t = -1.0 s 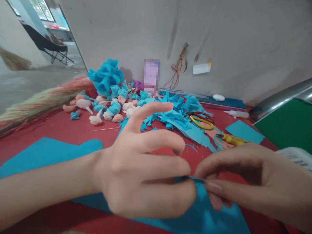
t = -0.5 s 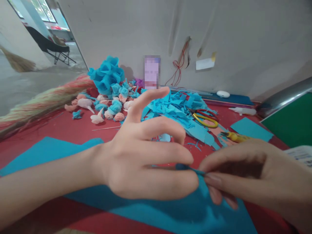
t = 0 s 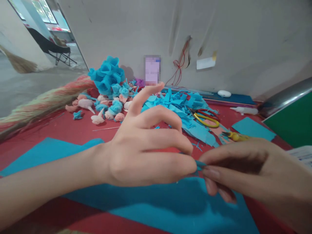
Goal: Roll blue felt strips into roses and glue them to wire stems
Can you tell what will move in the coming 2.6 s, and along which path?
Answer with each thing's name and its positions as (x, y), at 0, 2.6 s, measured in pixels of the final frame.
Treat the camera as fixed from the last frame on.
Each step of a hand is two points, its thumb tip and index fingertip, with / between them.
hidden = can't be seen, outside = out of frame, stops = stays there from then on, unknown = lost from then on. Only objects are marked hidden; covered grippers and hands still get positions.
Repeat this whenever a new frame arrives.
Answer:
small blue felt rose on a wire stem: (198, 165) (179, 152)
left hand: (187, 156)/(187, 172) (181, 158)/(199, 143)
right hand: (201, 171)/(198, 176) (203, 164)/(194, 169)

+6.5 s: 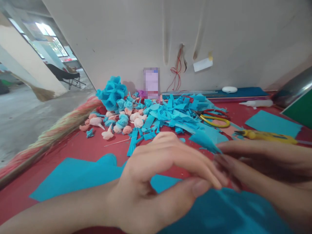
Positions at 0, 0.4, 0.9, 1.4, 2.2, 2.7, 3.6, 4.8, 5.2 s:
small blue felt rose on a wire stem: (207, 141) (209, 142) (208, 143) (215, 139) (197, 130) (189, 134) (188, 142) stops
right hand: (220, 159)/(218, 149) (217, 160)/(219, 148) (223, 163)/(218, 152) (219, 159)/(222, 145) (198, 141)/(200, 143) (191, 146)/(194, 148) (189, 150)/(190, 151) (190, 152)/(192, 154) (188, 150)/(192, 152)

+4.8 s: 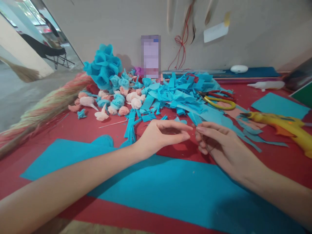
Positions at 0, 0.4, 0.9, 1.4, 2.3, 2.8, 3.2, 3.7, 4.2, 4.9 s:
small blue felt rose on a wire stem: (196, 120) (196, 120) (196, 120) (196, 120) (196, 119) (196, 119) (197, 119) (206, 125) (217, 128) (215, 127)
left hand: (190, 138)/(192, 132) (185, 129)/(190, 136) (191, 140)/(194, 140) (189, 129)/(188, 133) (191, 136)/(190, 135) (188, 128)/(191, 128) (191, 135)/(190, 132) (188, 132)/(190, 132) (212, 138)/(242, 131) (232, 146)/(245, 136)
right hand: (198, 130)/(199, 133) (196, 128)/(199, 131) (196, 129)/(198, 133) (196, 129)/(198, 131) (196, 128)/(199, 131) (197, 128)/(199, 131) (197, 128)/(199, 131) (209, 138)/(213, 137) (220, 139)/(226, 141) (219, 143)/(228, 140)

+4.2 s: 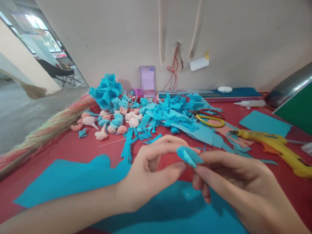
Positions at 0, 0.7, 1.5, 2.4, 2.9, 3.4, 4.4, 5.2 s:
left hand: (188, 165)/(204, 161) (199, 173)/(203, 167) (203, 174)/(207, 171) (202, 177)/(206, 171) (200, 174)/(203, 184) (201, 177)/(209, 176) (189, 156)/(186, 154) (190, 160)/(188, 152)
right hand: (193, 165)/(193, 169) (193, 169)/(193, 170) (194, 170)/(194, 176) (191, 174)/(189, 179) (189, 170)/(186, 173) unknown

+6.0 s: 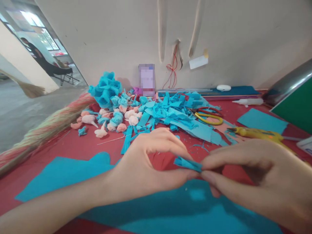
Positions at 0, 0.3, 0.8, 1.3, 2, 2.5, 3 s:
small blue felt rose on a wire stem: (188, 164) (188, 160) (183, 155) (184, 156) (184, 155) (184, 152) (180, 149)
left hand: (198, 174)/(200, 172) (199, 173)/(198, 170) (192, 163)/(185, 160) (190, 162)/(193, 158) (188, 160)/(189, 158) (183, 158)/(189, 154) (181, 153)/(180, 153)
right hand: (202, 172)/(203, 192) (201, 170)/(208, 195) (197, 164)/(192, 168) (193, 154)/(186, 152) (199, 159)/(192, 164) (202, 156)/(196, 164) (199, 145)/(194, 146)

